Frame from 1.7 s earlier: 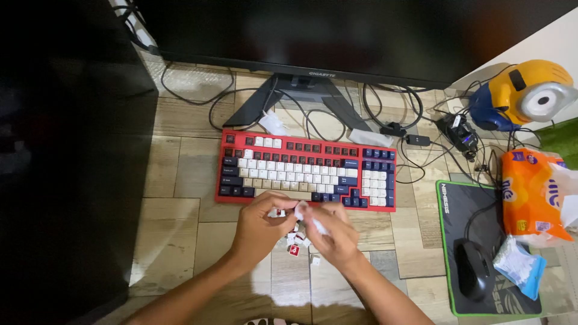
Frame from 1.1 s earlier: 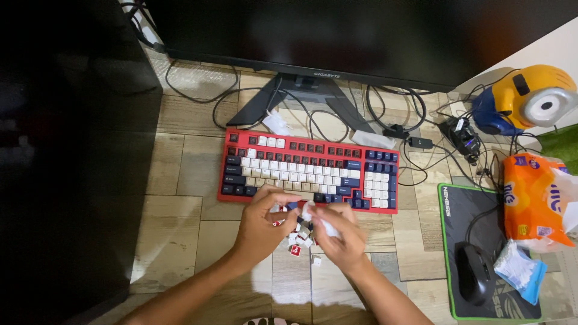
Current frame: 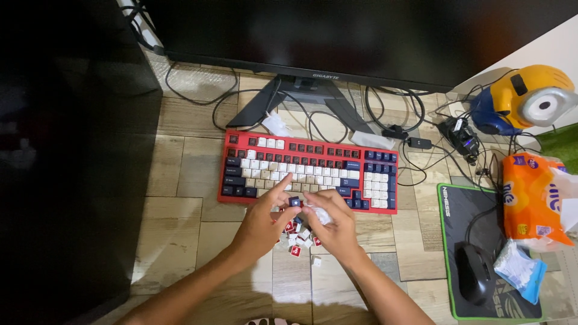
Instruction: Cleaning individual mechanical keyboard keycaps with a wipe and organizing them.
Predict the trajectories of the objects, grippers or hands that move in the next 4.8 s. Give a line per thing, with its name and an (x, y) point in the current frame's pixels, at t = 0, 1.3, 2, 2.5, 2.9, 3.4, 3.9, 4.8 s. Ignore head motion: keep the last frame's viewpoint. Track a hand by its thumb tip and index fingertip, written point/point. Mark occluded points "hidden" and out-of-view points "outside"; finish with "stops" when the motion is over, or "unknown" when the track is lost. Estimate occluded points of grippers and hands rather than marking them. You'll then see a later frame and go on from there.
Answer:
crumpled white wipe: (321, 215) (274, 122) (269, 122) (278, 124) (280, 137) (283, 156) (322, 194) (330, 212)
navy keycap with white emblem: (294, 201) (242, 145) (237, 142) (238, 146) (236, 143) stops
left hand: (297, 212)/(292, 174) (233, 146)/(231, 139) (232, 149)/(230, 141) (232, 149)/(231, 145) (234, 149)/(232, 146) (250, 163)/(250, 154) (270, 230)/(273, 231) (300, 203)/(305, 206)
right hand: (305, 211)/(306, 193) (247, 154)/(246, 139) (241, 150)/(240, 132) (248, 157)/(247, 147) (247, 158)/(243, 141) (277, 171)/(265, 146) (313, 204)/(319, 182) (320, 211)/(326, 205)

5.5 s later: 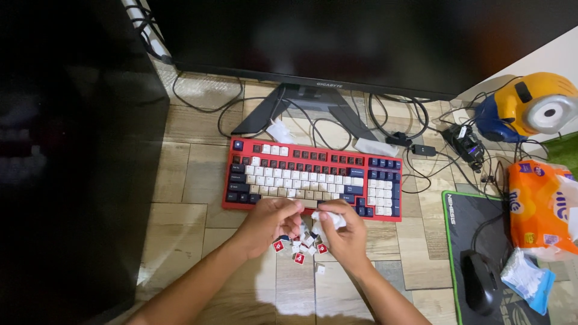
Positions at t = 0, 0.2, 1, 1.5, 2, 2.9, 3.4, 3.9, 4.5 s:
left hand: (299, 205)/(299, 215) (299, 204)/(300, 207) (282, 220)/(277, 223) (281, 224)/(286, 220) (281, 219)/(276, 221) (304, 217)/(308, 215) stops
right hand: (320, 216)/(320, 208) (330, 204)/(329, 199) (330, 203)/(329, 198) (329, 204)/(328, 199) (329, 206)/(328, 199) (314, 216)/(313, 210) (315, 215)/(315, 210) (313, 220)/(315, 212) (330, 202)/(324, 201)

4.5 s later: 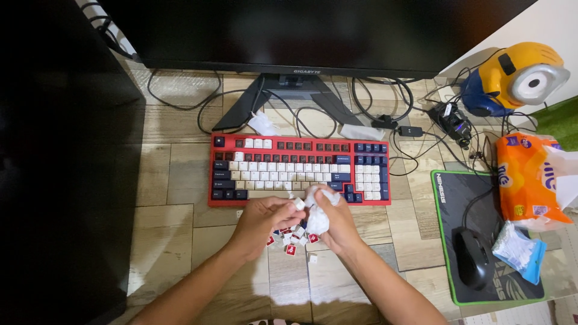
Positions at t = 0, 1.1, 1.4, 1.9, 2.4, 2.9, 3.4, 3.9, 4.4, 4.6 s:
crumpled white wipe: (318, 213) (324, 207) (314, 221) (316, 221) (320, 207) (305, 193) (306, 198) (313, 208) stops
white keycap: (299, 204) (293, 197) (294, 206) (294, 207) (290, 197) (287, 194) (292, 198) (295, 204) stops
left hand: (294, 207)/(299, 207) (284, 200)/(288, 190) (287, 202)/(298, 197) (287, 201)/(299, 198) (283, 199)/(292, 185) (284, 198)/(290, 186) (286, 201)/(292, 188) (291, 209)/(296, 199) stops
right hand: (319, 192)/(312, 192) (312, 199)/(313, 186) (300, 215)/(304, 204) (300, 215)/(302, 202) (314, 200)/(312, 190) (310, 201)/(309, 183) (313, 200)/(310, 191) (303, 211)/(305, 203) stops

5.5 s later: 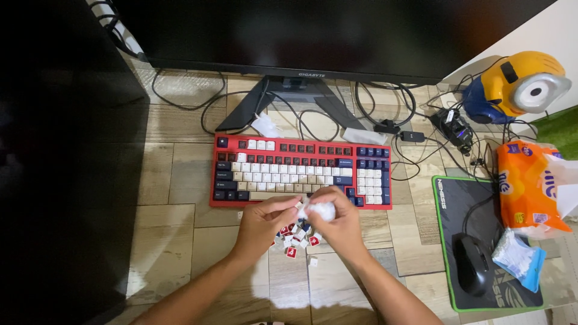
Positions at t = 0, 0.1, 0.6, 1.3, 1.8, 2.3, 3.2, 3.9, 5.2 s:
crumpled white wipe: (321, 211) (317, 213) (319, 211) (321, 209) (322, 208) (320, 213) (311, 206) (271, 156) (257, 148)
white keycap: (299, 206) (298, 206) (298, 205) (300, 206) (298, 205) (301, 206) (281, 196) (247, 149) (236, 144)
left hand: (292, 211)/(298, 198) (293, 212)/(297, 201) (292, 211)/(298, 199) (294, 215)/(300, 204) (295, 213)/(295, 198) (296, 216)/(299, 201) (281, 197)/(284, 180) (246, 155)/(247, 143) (231, 147)/(232, 141)
right hand: (307, 214)/(311, 205) (306, 216)/(309, 206) (307, 213)/(310, 205) (309, 211)/(312, 203) (309, 208)/(315, 202) (306, 214)/(309, 206) (295, 207)/(291, 186) (254, 158)/(251, 141) (242, 151)/(243, 139)

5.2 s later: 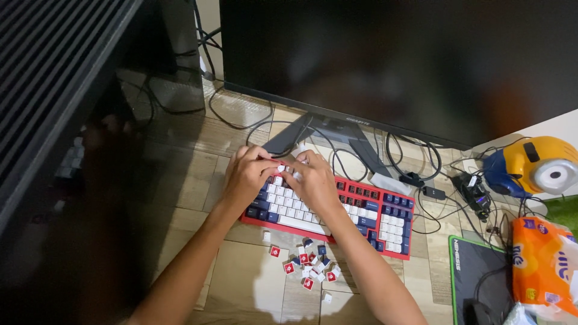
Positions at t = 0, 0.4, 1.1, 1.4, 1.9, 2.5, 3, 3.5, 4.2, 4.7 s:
crumpled white wipe: (298, 175) (299, 173) (312, 183) (359, 226) (355, 246) (343, 252) (341, 249) (341, 248) (344, 243) (340, 250)
navy keycap: (308, 242) (308, 242) (308, 242) (319, 241) (326, 250) (325, 245) (322, 238) stops
left hand: (275, 170)/(277, 164) (277, 169)/(278, 166) (282, 173)/(285, 162) (320, 251)/(313, 246) (319, 252)/(322, 245) (318, 245)/(325, 238) (317, 242)/(323, 238) (318, 242)/(323, 237) (318, 241)/(323, 235) (321, 241)/(329, 231)
right hand: (284, 175)/(287, 164) (287, 182)/(289, 174) (298, 190)/(296, 172) (356, 228)/(357, 215) (350, 242)/(354, 235) (334, 250)/(336, 241) (330, 245)/(335, 241) (333, 242)/(337, 242) (337, 236)/(340, 237) (330, 246)/(332, 243)

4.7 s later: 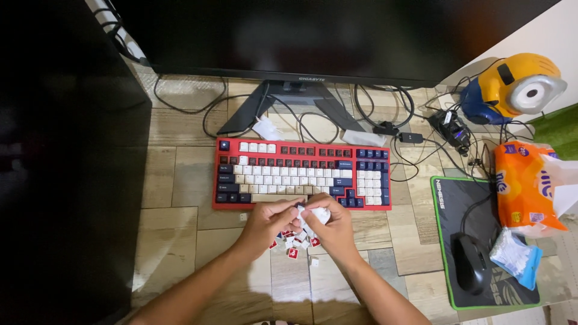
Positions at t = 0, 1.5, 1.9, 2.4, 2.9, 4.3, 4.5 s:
left hand: (295, 211)/(304, 199) (297, 211)/(305, 202) (295, 212)/(299, 201) (301, 222)/(301, 193) (301, 220)/(300, 194) (297, 210)/(302, 199) (296, 210)/(302, 198)
right hand: (304, 214)/(306, 211) (307, 213)/(311, 209) (314, 206)/(317, 204) (309, 209)/(313, 206) (310, 206)/(312, 204) (308, 214)/(311, 202) (308, 214)/(311, 202)

